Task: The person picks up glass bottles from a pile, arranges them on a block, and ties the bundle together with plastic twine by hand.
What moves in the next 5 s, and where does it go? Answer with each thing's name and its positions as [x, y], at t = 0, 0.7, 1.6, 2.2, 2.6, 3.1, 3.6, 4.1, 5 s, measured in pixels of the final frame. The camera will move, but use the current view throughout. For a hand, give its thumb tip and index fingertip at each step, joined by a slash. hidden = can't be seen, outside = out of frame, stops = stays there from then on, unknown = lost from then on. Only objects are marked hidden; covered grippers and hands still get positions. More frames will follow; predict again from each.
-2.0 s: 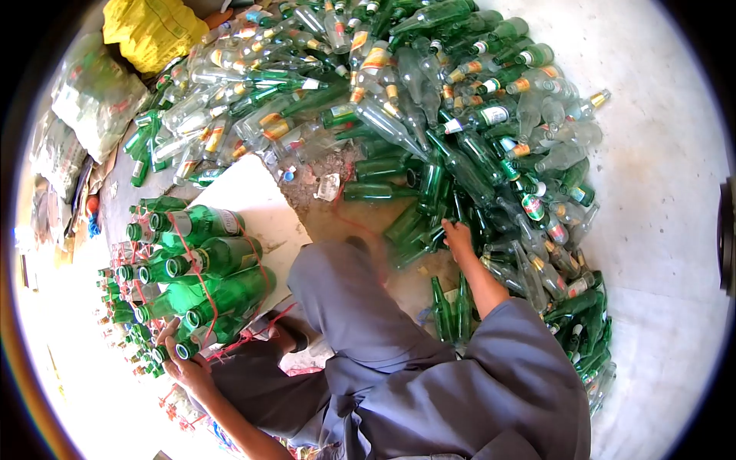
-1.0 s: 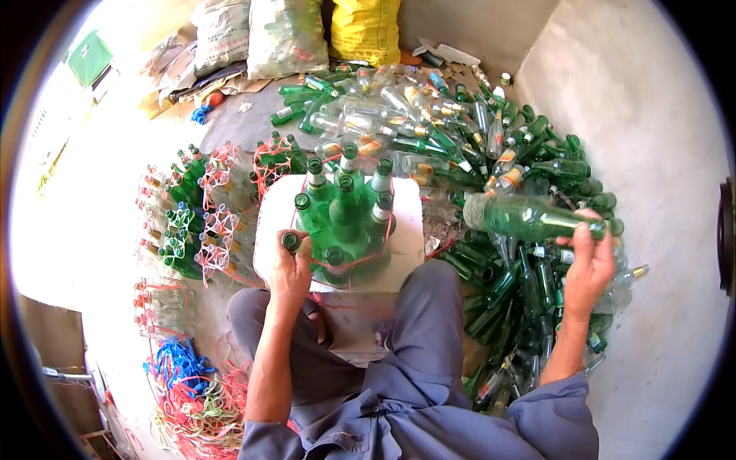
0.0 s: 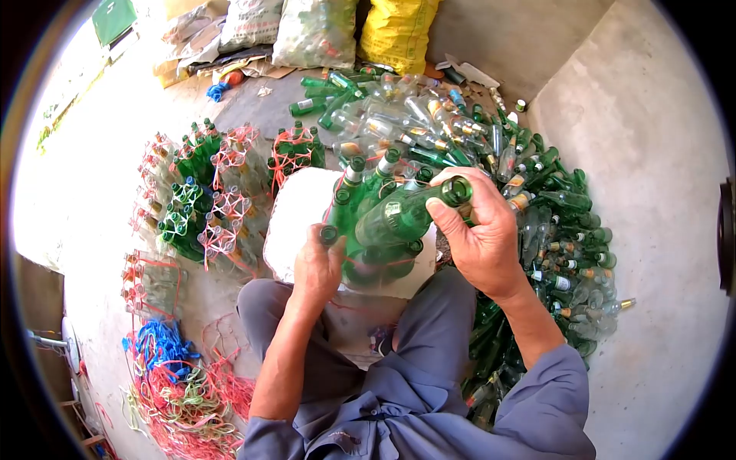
green glass bottle: [405, 213] [377, 210] [373, 208] [364, 222] [371, 231] stops
red plastic twine: [368, 266] [368, 266] [368, 266] [368, 266] [368, 266] [382, 268] [385, 266] [379, 264] [388, 262]
left hand: [340, 237]/[332, 232] [341, 241]/[328, 227] [343, 238]/[333, 232] [346, 241]/[332, 226] [343, 235]/[334, 229] [342, 236]/[333, 232] [342, 240]/[328, 234] [337, 236]/[340, 206] [335, 210]/[351, 203]
right hand: [433, 205]/[443, 184] [395, 186]/[398, 164] [385, 177]/[399, 163] [357, 233]/[372, 191] [385, 297]/[384, 282] [325, 292]/[313, 285] [347, 290]/[345, 314] [340, 291]/[347, 313] [340, 305]/[340, 327]

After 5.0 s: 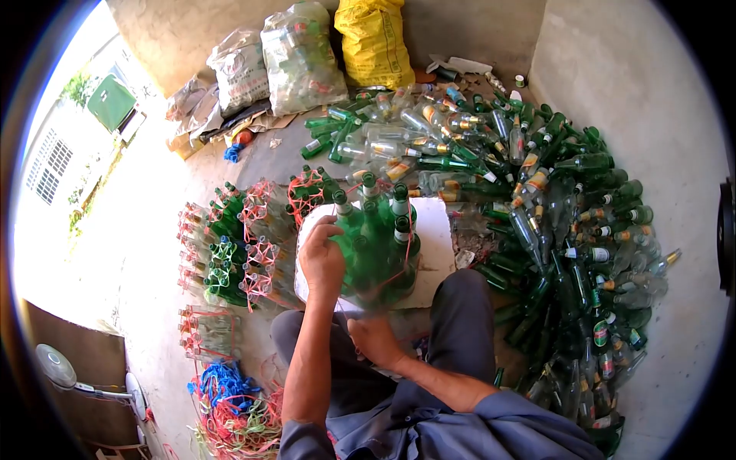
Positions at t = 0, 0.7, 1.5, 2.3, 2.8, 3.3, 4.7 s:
red plastic twine: [393, 277] [390, 278] [367, 272] [401, 270] [407, 250] [402, 250] [374, 276]
left hand: [326, 243]/[338, 233] [326, 240]/[336, 229] [327, 244]/[338, 231] [333, 240]/[337, 229] [384, 275]/[387, 252] [379, 280]/[391, 245] [349, 259]/[352, 257]
right hand: [351, 322]/[356, 342] [357, 327]/[361, 336] [374, 275]/[394, 283] [396, 282]/[407, 291] [386, 282]/[390, 290] [379, 283]/[389, 298] [382, 288]/[388, 302]

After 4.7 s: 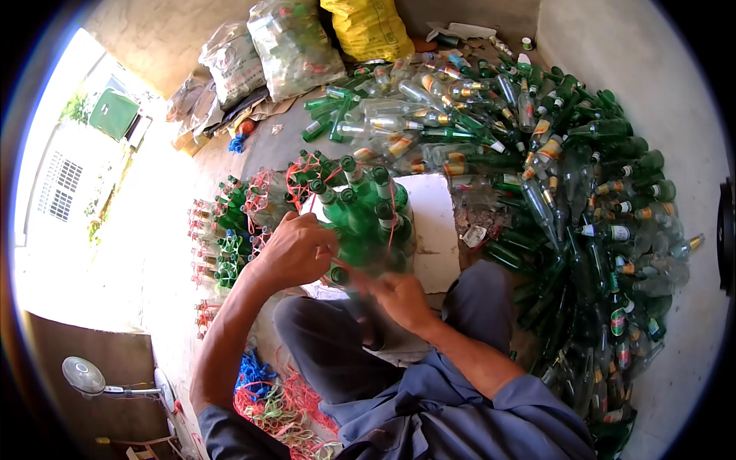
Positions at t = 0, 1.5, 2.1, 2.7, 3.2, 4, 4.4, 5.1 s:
red plastic twine: [357, 270] [372, 276] [386, 280] [387, 284] [388, 288] [388, 236] [399, 239] [395, 230]
left hand: [324, 255]/[327, 253] [327, 225]/[341, 216] [357, 272]/[351, 223] [356, 265]/[358, 226] [355, 267]/[353, 228] [361, 263]/[354, 232] [361, 258]/[356, 231] [371, 251]/[384, 232]
right hand: [367, 282]/[376, 295] [393, 295]/[400, 312] [397, 288]/[405, 304] [407, 298]/[420, 312] [408, 310]/[420, 315] [397, 220]/[415, 230] [409, 239]/[419, 247] [387, 241]/[411, 251]

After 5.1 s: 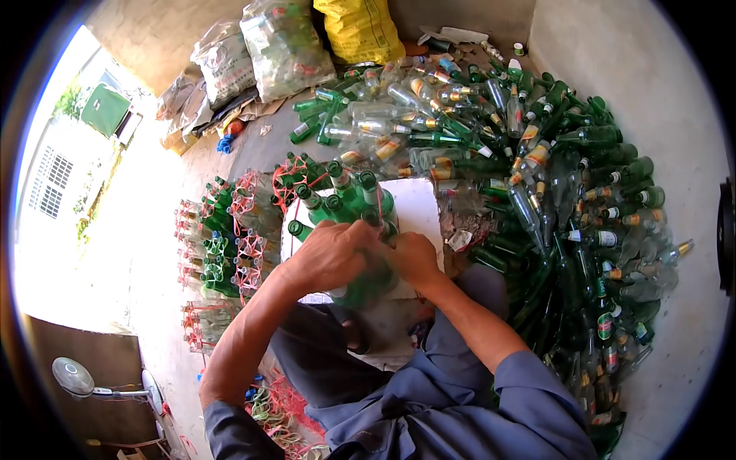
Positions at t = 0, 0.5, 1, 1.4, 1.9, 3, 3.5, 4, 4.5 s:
red plastic twine: [378, 236] [381, 240] [356, 244] [349, 249] [351, 244] [363, 245] [376, 242] [391, 239] [387, 233]
left hand: [354, 256]/[367, 238] [356, 255]/[368, 236] [327, 250]/[331, 237] [313, 253]/[311, 246] [321, 241]/[324, 237] [314, 238]/[320, 235] [365, 245]/[356, 221] [353, 282]/[378, 253] [355, 275]/[371, 253]
right hand: [371, 246]/[395, 256] [371, 248]/[395, 258] [379, 249]/[394, 259] [378, 255]/[384, 263] [378, 249]/[385, 261] [392, 242]/[397, 253] [402, 233]/[406, 242] [402, 228]/[406, 237] [408, 221]/[414, 227]

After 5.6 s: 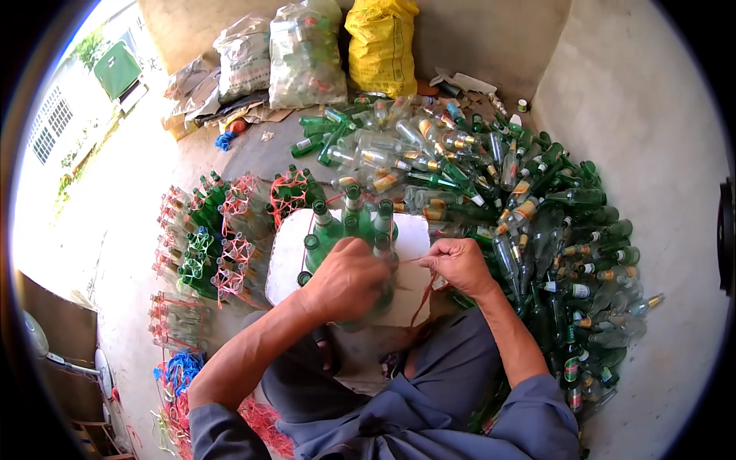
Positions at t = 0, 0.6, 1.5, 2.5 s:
red plastic twine: [409, 262] [377, 245] [385, 235] [387, 235]
left hand: [374, 293]/[384, 279] [377, 293]/[385, 279] [389, 259]/[381, 248] [377, 252]/[365, 236]
right hand: [421, 260]/[427, 260] [374, 224]/[382, 220] [379, 235]/[387, 246] [376, 240]/[395, 249]

